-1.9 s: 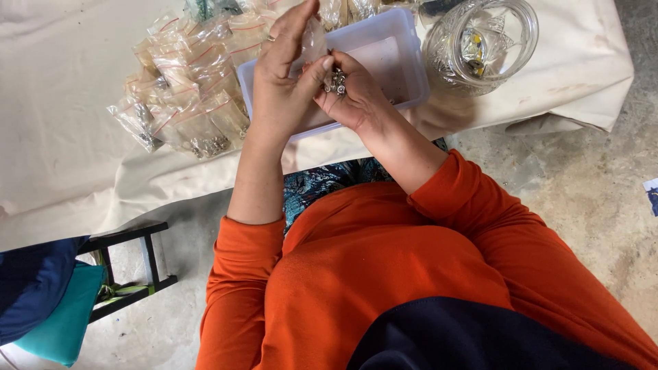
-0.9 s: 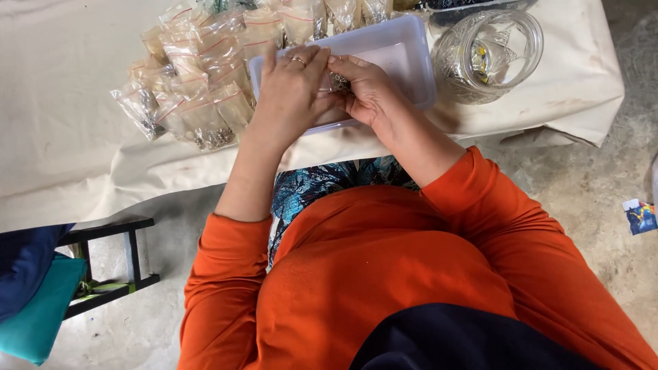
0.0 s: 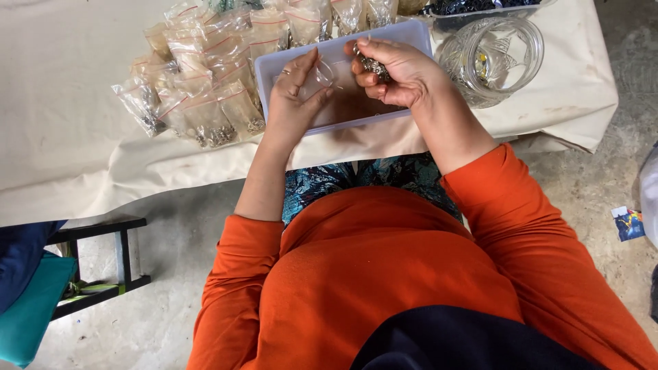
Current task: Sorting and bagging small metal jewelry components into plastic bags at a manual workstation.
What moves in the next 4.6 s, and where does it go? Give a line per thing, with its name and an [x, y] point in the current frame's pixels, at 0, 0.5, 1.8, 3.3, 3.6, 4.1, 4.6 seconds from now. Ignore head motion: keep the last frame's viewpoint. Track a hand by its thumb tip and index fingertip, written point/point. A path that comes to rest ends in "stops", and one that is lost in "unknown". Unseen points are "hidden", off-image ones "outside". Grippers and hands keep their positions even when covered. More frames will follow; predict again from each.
small clear zip bag: [319, 75] [323, 70] [325, 72] [304, 80] [313, 81] [316, 85] [320, 84]
bunch of small silver ring beads: [372, 67] [361, 52] [366, 48] [345, 94] stops
left hand: [332, 90]/[316, 49] [339, 77]/[319, 37] [339, 82]/[322, 43] [322, 94]/[296, 47] [330, 96]/[302, 45] [335, 94]/[306, 45] [337, 94]/[311, 45]
right hand: [358, 44]/[350, 51] [330, 47]/[332, 53] [354, 32]/[347, 32] [353, 83]/[346, 81] [346, 66]/[340, 63] [330, 65]/[318, 65] [325, 70]/[314, 66]

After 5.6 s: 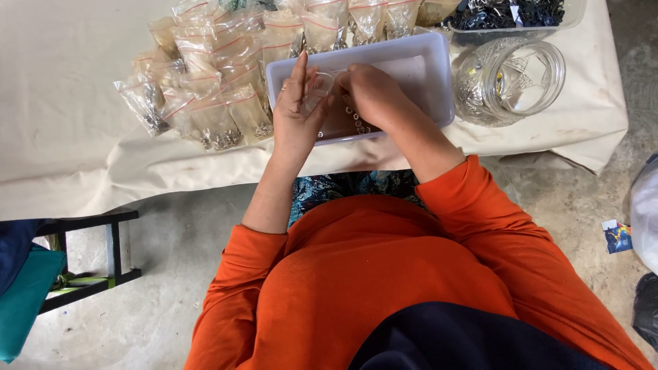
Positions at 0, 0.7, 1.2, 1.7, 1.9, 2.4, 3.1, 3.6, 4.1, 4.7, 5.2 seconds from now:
small clear zip bag: [317, 90] [322, 91] [328, 96] [311, 83] [312, 85] [323, 93] [334, 97] [334, 97] [323, 95] [328, 95] [319, 93]
left hand: [329, 101]/[301, 57] [333, 106]/[306, 56] [343, 106]/[318, 53] [322, 94]/[288, 45] [322, 96]/[289, 49] [338, 105]/[310, 54] [343, 114]/[322, 59] [342, 112]/[321, 59] [333, 104]/[302, 57] [338, 112]/[313, 61] [331, 104]/[298, 57]
right hand: [349, 95]/[349, 99] [352, 73]/[356, 71] [339, 80]/[337, 78] [351, 111]/[345, 98] [350, 110]/[346, 106] [368, 74]/[360, 73] [351, 76]/[341, 71] [351, 83]/[344, 77] [357, 103]/[359, 108] [341, 72]/[340, 72] [363, 104]/[359, 108]

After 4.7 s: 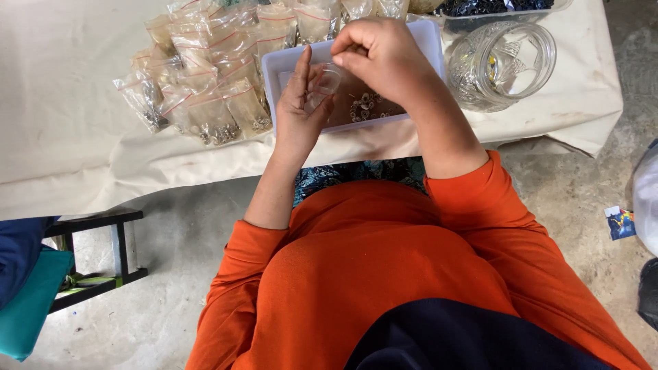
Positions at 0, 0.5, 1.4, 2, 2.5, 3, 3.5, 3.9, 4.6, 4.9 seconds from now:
small clear zip bag: [322, 83] [313, 82] [323, 86] [328, 93] [334, 95] [328, 95] [324, 95] [326, 94] [321, 93] [325, 97]
left hand: [333, 101]/[306, 50] [325, 93]/[291, 46] [332, 104]/[304, 50] [338, 106]/[308, 57] [343, 109]/[319, 58] [339, 105]/[309, 58] [337, 106]/[307, 59] [334, 110]/[311, 61] [332, 105]/[300, 58] [338, 108]/[305, 61]
right hand: [333, 59]/[332, 59] [358, 93]/[354, 97] [361, 66]/[355, 64] [379, 86]/[374, 91] [352, 82]/[344, 78] [368, 110]/[364, 107] [362, 72]/[362, 78] [344, 78]/[335, 75] [367, 109]/[364, 114] [370, 76]/[369, 79]

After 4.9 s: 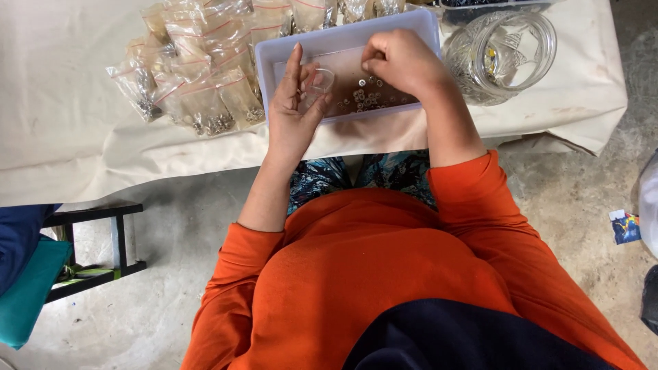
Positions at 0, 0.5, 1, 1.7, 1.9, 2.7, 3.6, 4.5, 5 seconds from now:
left hand: [330, 98]/[295, 47] [342, 98]/[311, 46] [339, 98]/[308, 48] [337, 99]/[307, 49] [333, 95]/[301, 46] [330, 99]/[298, 49] [321, 101]/[312, 70] [330, 103]/[313, 64] [328, 103]/[324, 65]
right hand: [365, 65]/[363, 69] [356, 57]/[352, 55] [376, 74]/[377, 78] [351, 61]/[350, 59] [362, 102]/[367, 85] [337, 67]/[336, 63] [347, 77]/[351, 70] [339, 62]/[330, 61] [322, 77]/[304, 70]

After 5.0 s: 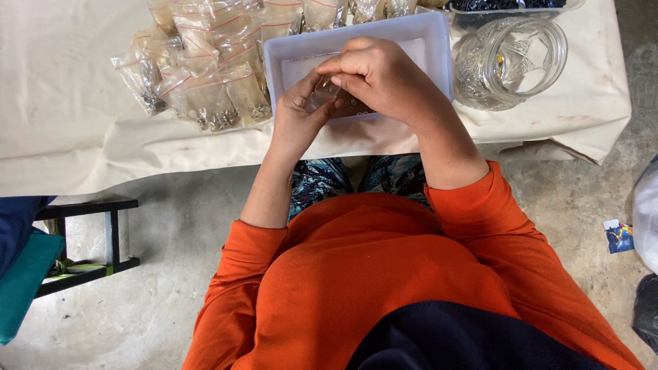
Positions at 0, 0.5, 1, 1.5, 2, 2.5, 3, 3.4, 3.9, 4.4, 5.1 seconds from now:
left hand: [338, 102]/[336, 64] [336, 97]/[322, 60] [335, 95]/[321, 59] [334, 98]/[320, 61] [338, 99]/[328, 61] [330, 92]/[313, 57] [334, 96]/[319, 60] [334, 97]/[318, 60] [333, 96]/[317, 60] [336, 98]/[320, 62] [331, 93]/[315, 59]
right hand: [335, 75]/[317, 67] [357, 108]/[368, 100] [379, 104]/[383, 101] [389, 103]/[380, 108] [333, 79]/[327, 71] [352, 108]/[355, 103] [367, 78]/[357, 82] [350, 68]/[341, 70] [362, 90]/[362, 94] [348, 62]/[351, 64] [353, 102]/[359, 109]

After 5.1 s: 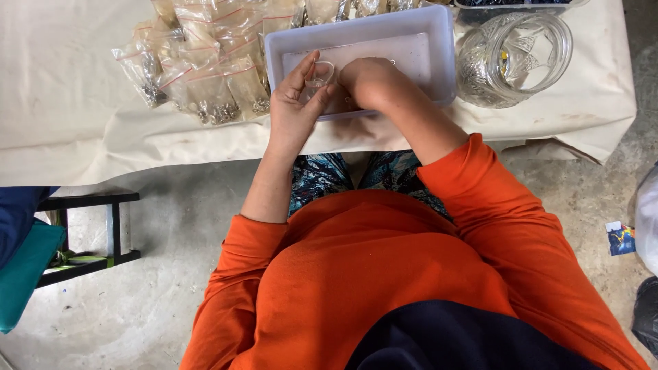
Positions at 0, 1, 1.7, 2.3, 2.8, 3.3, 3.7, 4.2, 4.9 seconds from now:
left hand: [332, 87]/[316, 53] [334, 89]/[319, 53] [335, 91]/[318, 54] [335, 91]/[320, 55] [339, 92]/[323, 56] [335, 92]/[320, 55] [336, 93]/[321, 57] [331, 93]/[314, 54] [323, 91]/[300, 52]
right hand: [355, 97]/[360, 104] [395, 81]/[379, 87] [353, 61]/[357, 65] [385, 87]/[390, 95] [345, 63]/[347, 64] [409, 59]/[395, 63] [384, 51]/[385, 56] [358, 86]/[375, 94] [351, 76]/[360, 97]

